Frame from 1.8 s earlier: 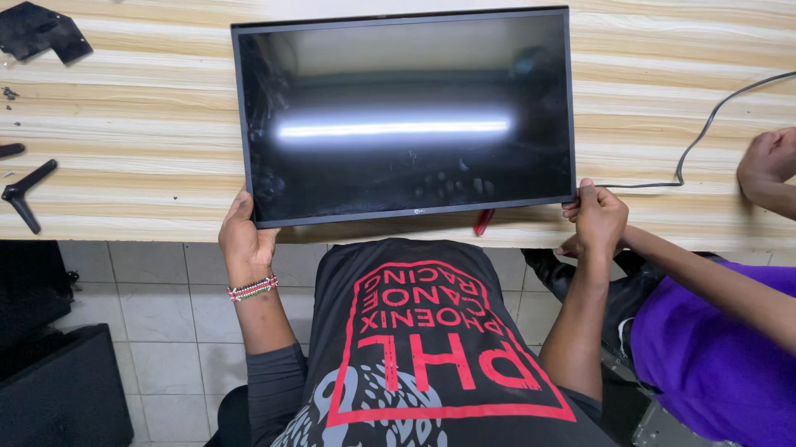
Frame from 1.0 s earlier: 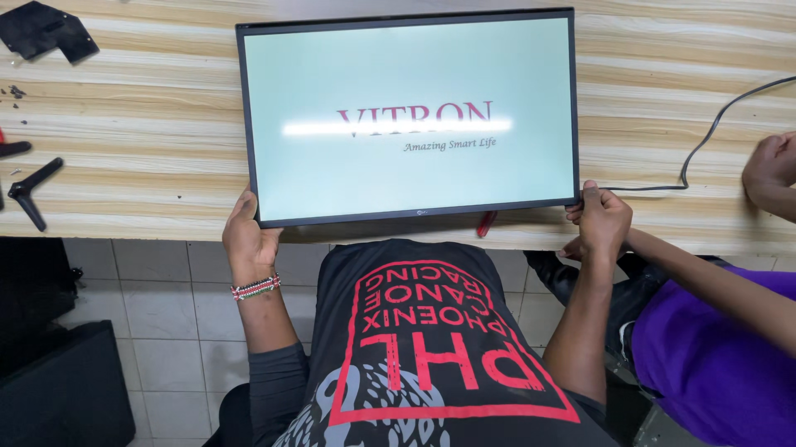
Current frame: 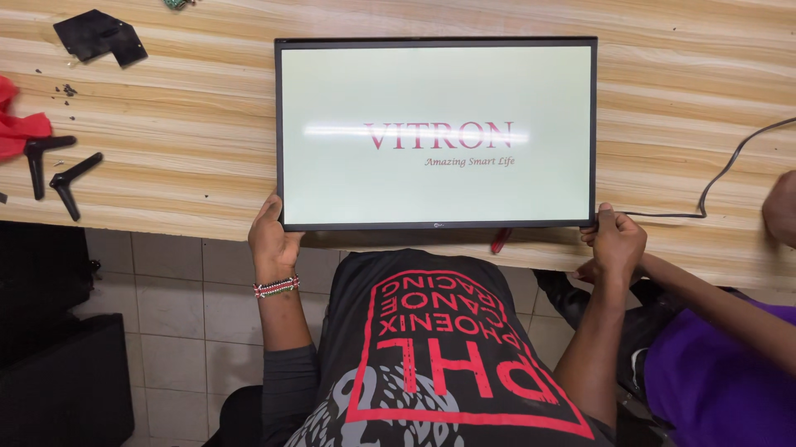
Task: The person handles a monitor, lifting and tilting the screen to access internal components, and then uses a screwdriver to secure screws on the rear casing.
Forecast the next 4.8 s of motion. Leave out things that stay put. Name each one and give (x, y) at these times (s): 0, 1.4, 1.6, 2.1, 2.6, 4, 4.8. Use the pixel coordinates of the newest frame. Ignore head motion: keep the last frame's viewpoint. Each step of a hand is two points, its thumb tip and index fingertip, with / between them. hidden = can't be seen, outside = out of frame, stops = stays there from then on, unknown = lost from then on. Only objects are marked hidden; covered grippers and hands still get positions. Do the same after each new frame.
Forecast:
black-framed TV screen panel: (437, 134) (437, 138) (437, 137) (437, 137) (436, 137) (441, 136) (446, 107)
left hand: (273, 201)/(276, 190) (275, 201)/(277, 190) (275, 199)/(277, 188) (276, 199)/(278, 188) (277, 197)/(280, 186) (272, 192)/(281, 179) (225, 135)/(227, 140)
right hand: (607, 206)/(594, 222) (607, 207)/(593, 223) (607, 207)/(594, 223) (606, 207)/(593, 223) (606, 208)/(593, 223) (616, 193)/(600, 217) (685, 131)/(677, 143)

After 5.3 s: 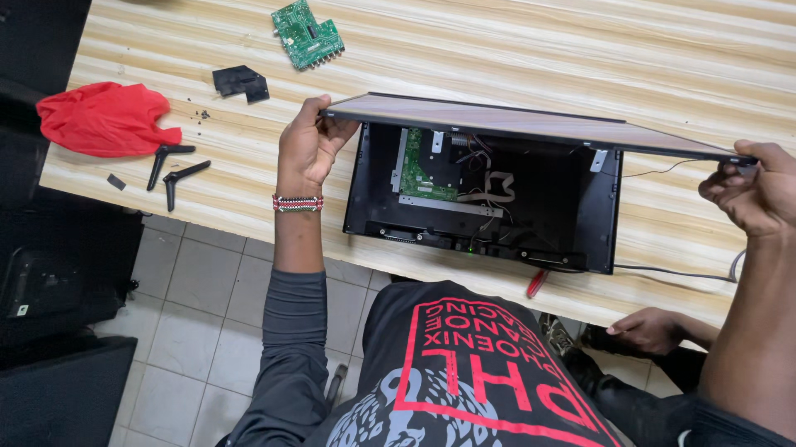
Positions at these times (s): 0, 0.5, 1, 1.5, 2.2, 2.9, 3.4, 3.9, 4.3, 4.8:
black-framed TV screen panel: (512, 124) (517, 123) (508, 125) (509, 123) (510, 111) (503, 117) (505, 113) (508, 112) (510, 111) (519, 109)
left hand: (327, 99)/(323, 104) (328, 99)/(325, 105) (331, 109)/(331, 115) (331, 95)/(332, 100) (346, 94)/(352, 101) (345, 80)/(346, 80) (343, 77)/(344, 73) stops
right hand: (738, 146)/(748, 162) (739, 151)/(756, 161) (724, 165)/(738, 172) (729, 153)/(709, 149) (736, 155)/(728, 135) outside outside outside (794, 158)/(776, 147) (748, 157)/(749, 155)

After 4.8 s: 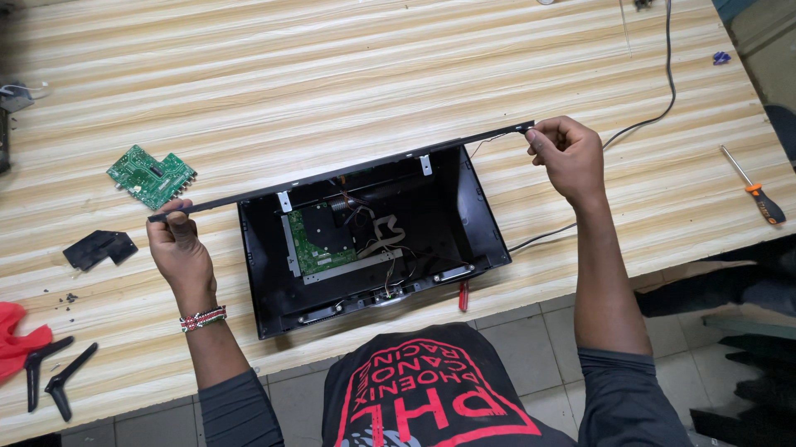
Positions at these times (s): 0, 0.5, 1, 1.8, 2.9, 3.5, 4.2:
black-framed TV screen panel: (347, 171) (347, 171) (347, 171) (346, 175) (346, 197) (348, 211) (359, 228)
left hand: (173, 211)/(177, 204) (172, 212)/(177, 203) (172, 215)/(179, 208) (173, 216)/(179, 210) (188, 268)/(188, 241) (206, 299)/(200, 265) (263, 336)/(244, 300)
right hand: (530, 133)/(532, 131) (539, 127)/(539, 127) (517, 143)/(529, 140) (523, 136)/(527, 123) (523, 180)/(523, 170) (523, 210)/(521, 200) (503, 263)/(500, 244)

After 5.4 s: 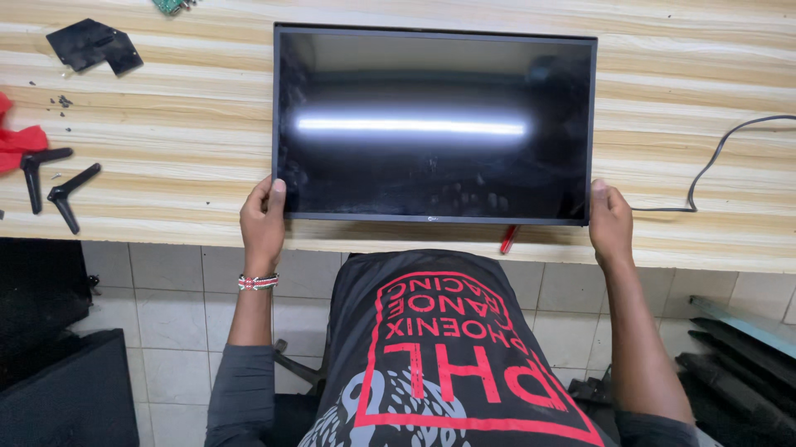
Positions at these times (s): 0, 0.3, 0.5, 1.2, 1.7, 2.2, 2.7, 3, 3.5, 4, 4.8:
black-framed TV screen panel: (434, 125) (439, 121) (441, 124) (443, 125) (439, 121) (440, 124) (453, 116) (443, 114) (441, 100) (404, 75) outside
left hand: (280, 179)/(276, 171) (258, 177)/(276, 184) (257, 174)/(268, 198) (263, 174)/(272, 157) (268, 166)/(277, 161) (255, 168)/(268, 164) (245, 170)/(260, 161) (266, 159)/(275, 153) (272, 156)/(270, 154) (264, 10)/(270, 17) outside
right hand: (601, 186)/(589, 193) (613, 171)/(597, 174) (615, 168)/(611, 196) (604, 170)/(608, 196) (598, 171)/(584, 179) (608, 177)/(598, 185) (640, 169)/(646, 206) (607, 166)/(600, 193) (605, 154)/(591, 158) outside outside

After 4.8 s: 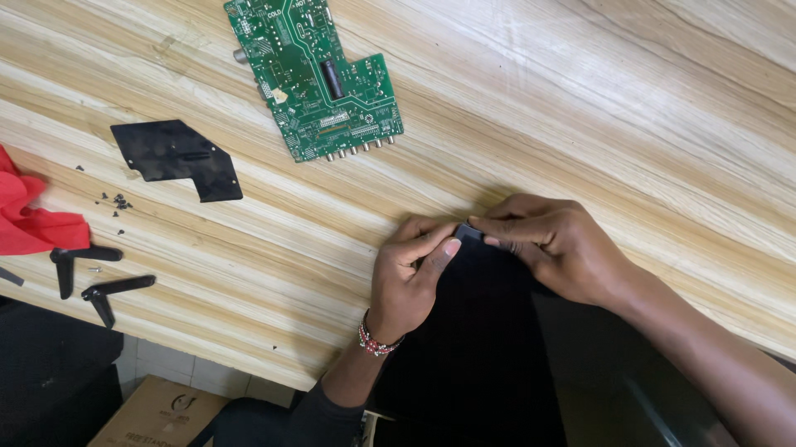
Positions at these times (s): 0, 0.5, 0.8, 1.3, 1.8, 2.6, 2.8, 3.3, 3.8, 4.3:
black-framed TV screen panel: (591, 385) (588, 374) (600, 388) (607, 386) (603, 377) (606, 415) (586, 389) (637, 398) (638, 385) (598, 382)
left hand: (456, 240)/(461, 217) (455, 237)/(460, 216) (456, 239)/(462, 219) (466, 248)/(455, 241) (461, 240)/(450, 266) (464, 245)/(439, 265) (454, 237)/(435, 259) (439, 220)/(419, 273) (429, 220)/(405, 274) (387, 302)/(394, 273)
right hand: (485, 240)/(464, 227) (486, 231)/(459, 224) (485, 233)/(463, 220) (492, 237)/(475, 222) (485, 233)/(466, 225) (649, 270)/(635, 240) outside outside outside outside

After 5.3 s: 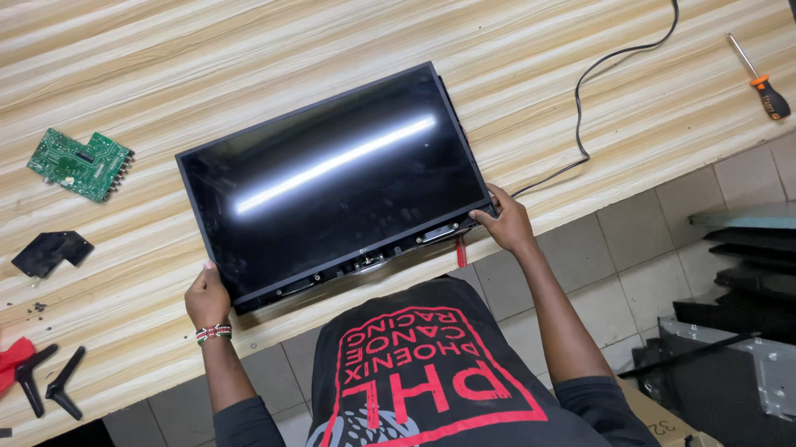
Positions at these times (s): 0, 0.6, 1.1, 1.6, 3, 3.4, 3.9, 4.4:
black-framed TV screen panel: (336, 184) (328, 169) (328, 201) (345, 208) (344, 187) (336, 186) stops
left hand: (209, 268)/(212, 268) (186, 245)/(187, 246) (172, 298)/(179, 298) (199, 301)/(206, 298) (199, 268)/(209, 295) (213, 274)/(208, 262) (217, 276)/(207, 267) (225, 294)/(232, 294)
right hand: (475, 212)/(484, 183) (482, 191)/(474, 158) (526, 192)/(510, 212) (526, 203)/(519, 227) (507, 193)/(501, 211) (490, 202)/(494, 195) (484, 201)/(483, 184) (475, 216)/(481, 185)

